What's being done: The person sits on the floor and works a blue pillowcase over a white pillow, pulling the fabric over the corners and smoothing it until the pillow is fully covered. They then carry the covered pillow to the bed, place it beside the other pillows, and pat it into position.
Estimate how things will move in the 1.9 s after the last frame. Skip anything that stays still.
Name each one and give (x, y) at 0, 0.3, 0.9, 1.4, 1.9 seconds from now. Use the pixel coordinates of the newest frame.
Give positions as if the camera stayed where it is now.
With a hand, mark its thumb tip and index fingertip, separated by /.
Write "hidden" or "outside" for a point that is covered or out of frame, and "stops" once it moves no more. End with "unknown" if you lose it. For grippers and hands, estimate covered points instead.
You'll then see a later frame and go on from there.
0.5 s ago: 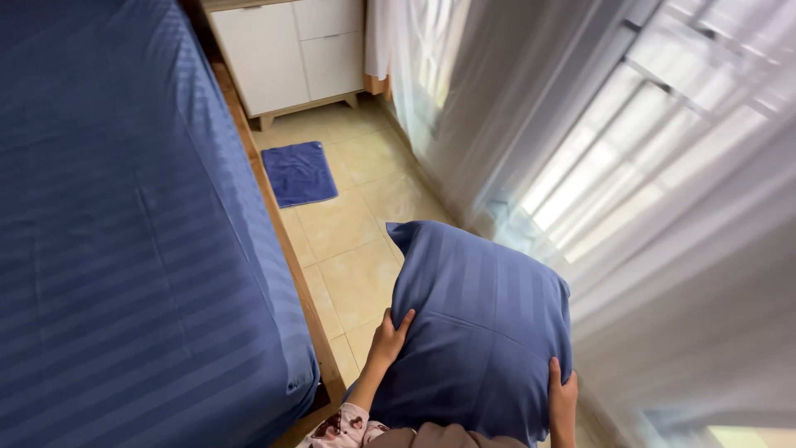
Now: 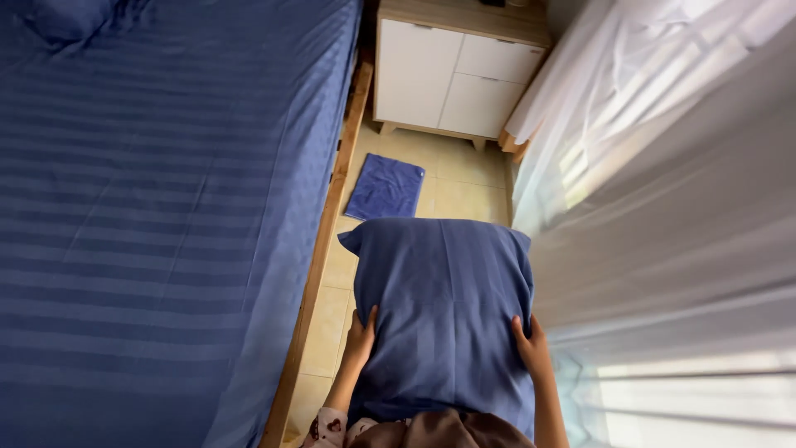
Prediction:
blue striped pillow: (445, 317) (416, 214) (425, 72) outside outside
left hand: (373, 310)/(360, 306) (367, 237)/(350, 235) (398, 76)/(380, 80) outside outside
right hand: (513, 320)/(523, 310) (472, 206)/(485, 188) (469, 78)/(472, 82) outside outside

